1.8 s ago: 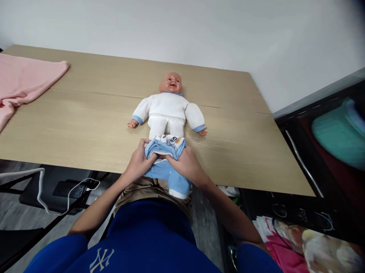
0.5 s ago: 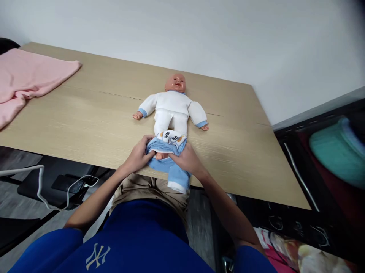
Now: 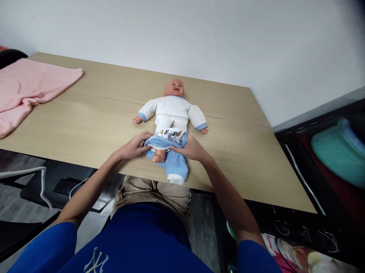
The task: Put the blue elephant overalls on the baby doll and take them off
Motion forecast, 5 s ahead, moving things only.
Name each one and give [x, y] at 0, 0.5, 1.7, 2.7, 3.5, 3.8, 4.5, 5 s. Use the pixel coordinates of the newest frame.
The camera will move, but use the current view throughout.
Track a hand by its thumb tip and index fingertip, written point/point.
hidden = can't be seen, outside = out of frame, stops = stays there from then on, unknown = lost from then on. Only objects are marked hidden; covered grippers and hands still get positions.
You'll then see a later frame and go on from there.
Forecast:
blue elephant overalls: [170, 151] [169, 147] [177, 153] [179, 148] [181, 146] [182, 149] [182, 158] [178, 153]
left hand: [154, 147]/[157, 142] [152, 132]/[151, 135] [174, 155]/[177, 149] [175, 151]/[177, 151] [180, 155]/[185, 151] [184, 151]/[188, 146] [175, 158]/[178, 146] [178, 152]/[180, 142]
right hand: [168, 148]/[166, 140] [181, 143]/[177, 141] [185, 160]/[177, 154] [192, 154]/[180, 151] [190, 166]/[176, 144] [191, 150]/[192, 145] [187, 163]/[189, 161] [182, 160]/[189, 152]

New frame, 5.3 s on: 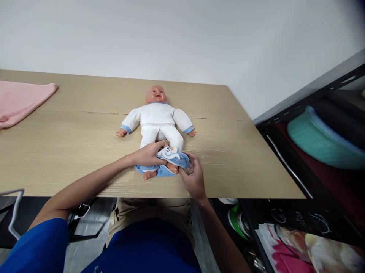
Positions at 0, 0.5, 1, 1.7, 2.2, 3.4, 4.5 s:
blue elephant overalls: [169, 161] [165, 158] [160, 157] [161, 156] [163, 155] [161, 143] [164, 140]
left hand: [166, 162]/[166, 154] [170, 162]/[165, 158] [157, 133]/[153, 132] [149, 161]/[148, 154] [145, 155]/[146, 150] [141, 127]/[137, 131] [145, 127]/[142, 130]
right hand: [177, 165]/[181, 154] [177, 161]/[176, 158] [183, 144]/[181, 146] [180, 143]/[179, 145] [176, 147]/[179, 147] [174, 131]/[176, 133] [179, 127]/[178, 129]

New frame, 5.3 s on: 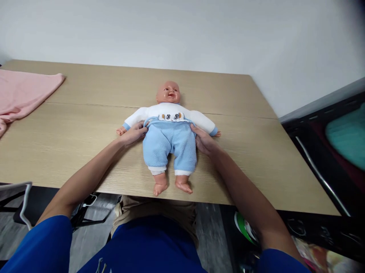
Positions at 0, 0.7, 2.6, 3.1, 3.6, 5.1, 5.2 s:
left hand: [152, 130]/[151, 128] [149, 133]/[149, 128] [149, 117]/[146, 123] [146, 114]/[147, 123] [143, 115]/[143, 122] [144, 105]/[143, 110] [147, 103]/[144, 109]
right hand: [189, 124]/[184, 122] [187, 134]/[184, 129] [191, 122]/[191, 127] [195, 119]/[195, 122] [141, 120]/[132, 118] [148, 117]/[155, 117] [149, 111]/[157, 110]

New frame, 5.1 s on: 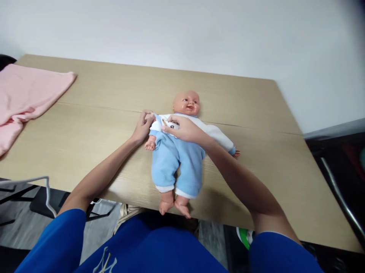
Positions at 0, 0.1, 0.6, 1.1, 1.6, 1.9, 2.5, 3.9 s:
blue elephant overalls: [178, 154] [177, 151] [179, 148] [181, 149] [182, 149] [182, 149] [183, 149] [186, 153]
left hand: [156, 114]/[154, 117] [160, 112]/[156, 115] [171, 107]/[166, 110] [176, 109]/[173, 116] [165, 124]/[164, 118] [163, 126]/[166, 119] [168, 137]/[161, 139] [195, 127]/[198, 122]
right hand: [161, 128]/[167, 127] [162, 123]/[170, 120] [174, 117]/[179, 117] [178, 117]/[184, 118] [182, 120]/[189, 119] [191, 122]/[195, 122] [202, 145]/[199, 139] [224, 150]/[228, 135]

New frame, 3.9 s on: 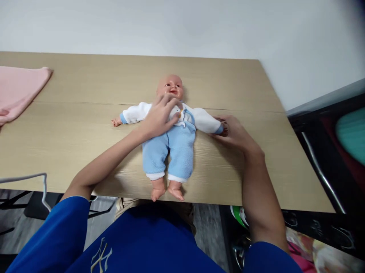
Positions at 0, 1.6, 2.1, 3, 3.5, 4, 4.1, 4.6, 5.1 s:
blue elephant overalls: [172, 142] [170, 139] [170, 140] [170, 140] [170, 139] [170, 136] stops
left hand: [178, 114]/[180, 109] [195, 111]/[189, 110] [186, 107]/[187, 105] [178, 107]/[182, 101] [193, 106]/[189, 100] [149, 122]/[147, 122] [147, 123]/[145, 125] [148, 121]/[146, 122] [163, 195]/[151, 165]
right hand: [209, 135]/[213, 119] [203, 112]/[200, 119] unknown

